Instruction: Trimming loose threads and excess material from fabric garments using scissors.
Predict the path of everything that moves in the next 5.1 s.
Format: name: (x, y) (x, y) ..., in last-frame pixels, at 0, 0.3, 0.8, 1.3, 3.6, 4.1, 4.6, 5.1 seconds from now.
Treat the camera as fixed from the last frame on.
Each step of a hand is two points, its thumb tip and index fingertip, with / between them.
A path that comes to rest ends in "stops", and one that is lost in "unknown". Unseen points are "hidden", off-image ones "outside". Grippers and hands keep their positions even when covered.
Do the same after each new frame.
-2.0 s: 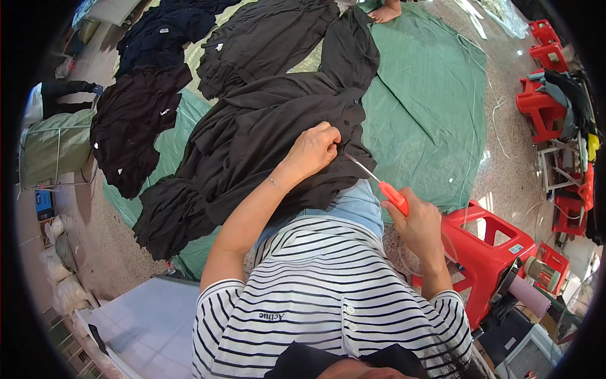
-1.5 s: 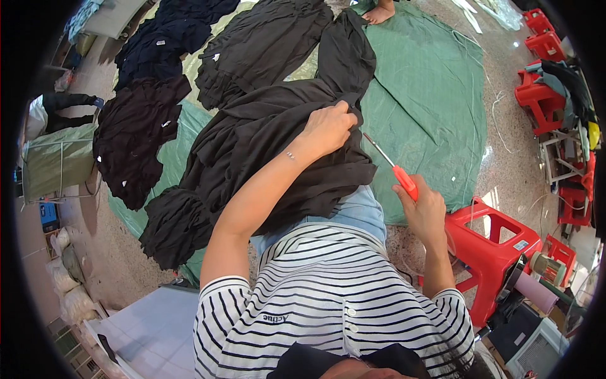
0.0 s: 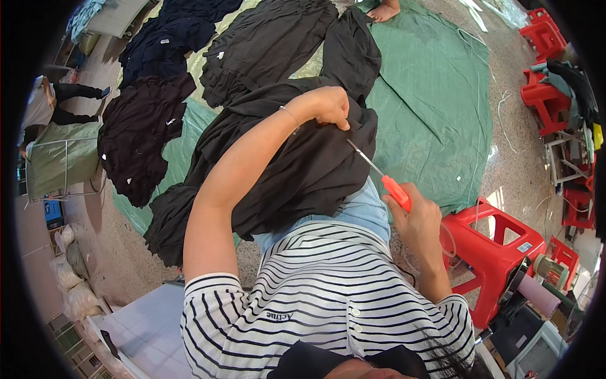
red-handled thread trimming tool: (393, 189) (387, 182) (414, 185) (405, 178) (432, 164) (427, 168) (422, 164) (410, 165)
dark gray buttoned shirt: (289, 156) (287, 157) (292, 159) (293, 156) hidden hidden (348, 49) (348, 49)
dark gray buttoned shirt: hidden hidden hidden hidden (293, 132) (293, 132) (293, 132) (287, 158)
left hand: (342, 132)/(334, 123) (337, 123)/(327, 119) (360, 124)/(359, 122) (354, 119)/(353, 121) unknown
right hand: (386, 196)/(399, 192) (381, 191)/(395, 189) (405, 192)/(419, 191) (399, 185)/(412, 187) (424, 166)/(431, 168) (419, 168)/(425, 172) (415, 166)/(422, 168) (402, 168)/(409, 168)

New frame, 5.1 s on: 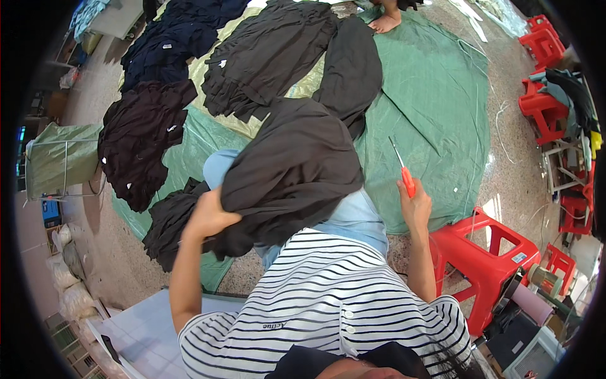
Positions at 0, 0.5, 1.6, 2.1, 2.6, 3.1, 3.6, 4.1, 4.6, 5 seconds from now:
red-handled thread trimming tool: (407, 178) (405, 160) (377, 124) (380, 110) (464, 52) (413, 172) (394, 215) (387, 215) (410, 211) (403, 211)
dark gray buttoned shirt: (289, 175) (294, 172) (297, 166) (290, 169) (257, 131) (260, 187) (294, 195) (293, 196) (291, 185) (287, 175)
left hand: (239, 217)/(233, 189) (246, 208)/(241, 173) (283, 187)/(269, 173) (255, 181)/(248, 171) (181, 214)/(186, 195) (313, 201)/(312, 191) (337, 152)/(334, 152) (332, 149)/(328, 152) (354, 151)/(351, 150) (355, 146)/(359, 146)
right hand: (400, 182)/(407, 181) (396, 163)/(405, 156) (371, 137)/(378, 119) (371, 129)/(377, 110) (436, 70)/(447, 41) (406, 184)/(414, 165) (386, 224)/(396, 209) (380, 226)/(394, 221) (402, 218)/(414, 211) (396, 220)/(410, 218)

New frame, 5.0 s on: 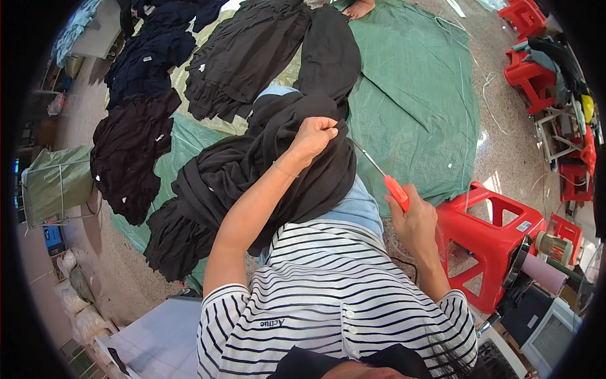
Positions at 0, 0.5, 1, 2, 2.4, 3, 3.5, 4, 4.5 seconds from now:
red-handled thread trimming tool: (394, 189) (403, 181) (381, 180) (381, 167) (369, 176) (373, 146) (367, 140) (376, 152) (374, 155)
dark gray buttoned shirt: (270, 166) (258, 172) (258, 184) (275, 187) (273, 187) (274, 178) (275, 174) stops
left hand: (337, 130)/(342, 130) (343, 162)/(347, 154) (311, 136)/(295, 115) (303, 136)/(306, 127) (300, 136)/(301, 130) (307, 114)/(308, 107) (300, 112)/(301, 106) (291, 114)/(289, 102) (299, 89)/(284, 86)
right hand: (387, 198)/(401, 195) (395, 188)/(405, 183) (374, 189)/(384, 180) (375, 176)/(383, 166) (366, 186)/(376, 179) (369, 155)/(380, 150) (361, 151)/(375, 148) (371, 160)/(383, 157) (370, 162)/(381, 157)

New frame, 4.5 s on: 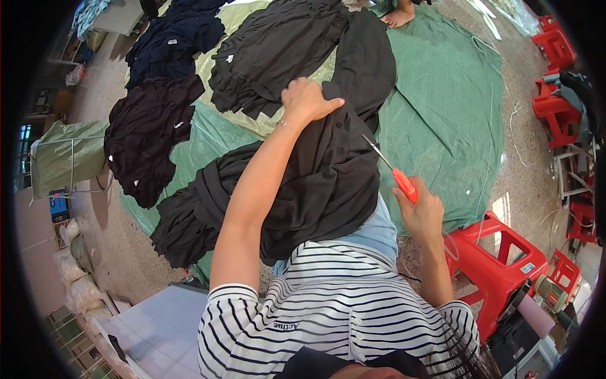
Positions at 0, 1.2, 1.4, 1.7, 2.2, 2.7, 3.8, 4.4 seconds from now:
red-handled thread trimming tool: (402, 182) (453, 175) (440, 170) (440, 175) (442, 174) (322, 90) (408, 123) (351, 107)
dark gray buttoned shirt: (303, 185) hidden hidden outside (355, 69) stops
dark gray shirt with white string: hidden (308, 145) (308, 145) (308, 145) (308, 145) (271, 211) (258, 220) (261, 229)
right hand: (397, 189)/(408, 185) (435, 171)/(442, 172) (433, 173)/(440, 174) (433, 177)/(440, 179) (432, 176)/(440, 170) (324, 113)/(322, 78) (392, 139)/(406, 118) (345, 141)/(340, 101)

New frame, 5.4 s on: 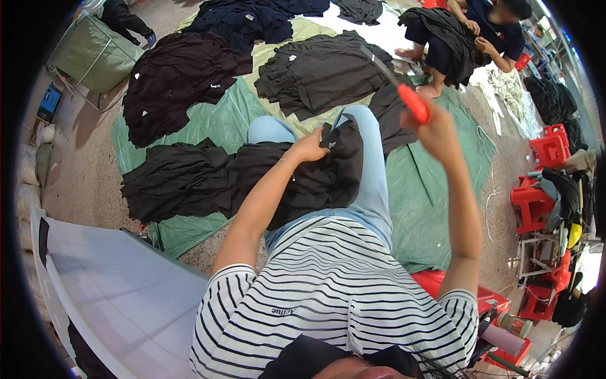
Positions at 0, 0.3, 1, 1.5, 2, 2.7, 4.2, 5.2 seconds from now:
red-handled thread trimming tool: (410, 99) (409, 117) (419, 61) (446, 98) (460, 121) (401, 189) (396, 201) (404, 195)
dark gray shirt with white string: (308, 180) (312, 179) (356, 157) (333, 72) (327, 152) (336, 162) (341, 162) (352, 152)
left hand: (327, 154)/(323, 133) (327, 131)/(331, 126) (404, 112)/(374, 59) (277, 133)/(228, 103) (280, 193)/(288, 172) (356, 135)/(349, 134) (346, 164)/(349, 160) (365, 146)/(366, 141)
right hand: (405, 115)/(409, 98) (398, 133)/(403, 111) (398, 83)/(396, 62) outside (444, 134)/(449, 126) (394, 196)/(405, 183) (390, 206)/(400, 199) (396, 199)/(408, 199)

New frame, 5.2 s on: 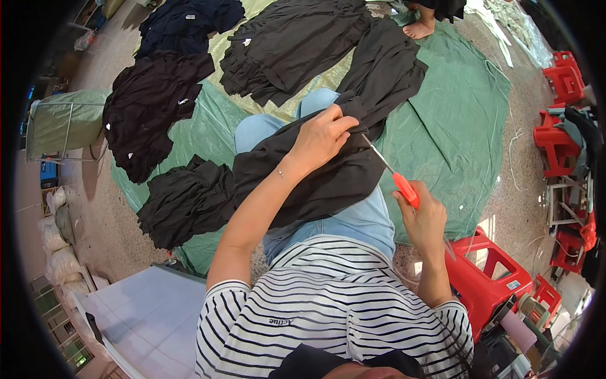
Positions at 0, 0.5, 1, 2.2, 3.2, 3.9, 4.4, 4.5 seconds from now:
red-handled thread trimming tool: (403, 187) (392, 180) (391, 174) (417, 207) (421, 201) (437, 190) (438, 194) (436, 198)
dark gray shirt with white string: (312, 175) (312, 174) (310, 177) (311, 172) (302, 165) (280, 116) outside outside
left hand: (347, 132)/(347, 126) (338, 127)/(338, 120) (338, 126)/(337, 120) (365, 158)/(357, 150) (368, 140)/(357, 115) (318, 38)/(324, 26) unknown
right hand: (394, 194)/(408, 189) (387, 187)/(402, 187) (384, 184)/(400, 184) (409, 213)/(421, 210) (412, 207)/(422, 206) (430, 192)/(436, 191) (432, 196)/(439, 196) (429, 198)/(436, 199)

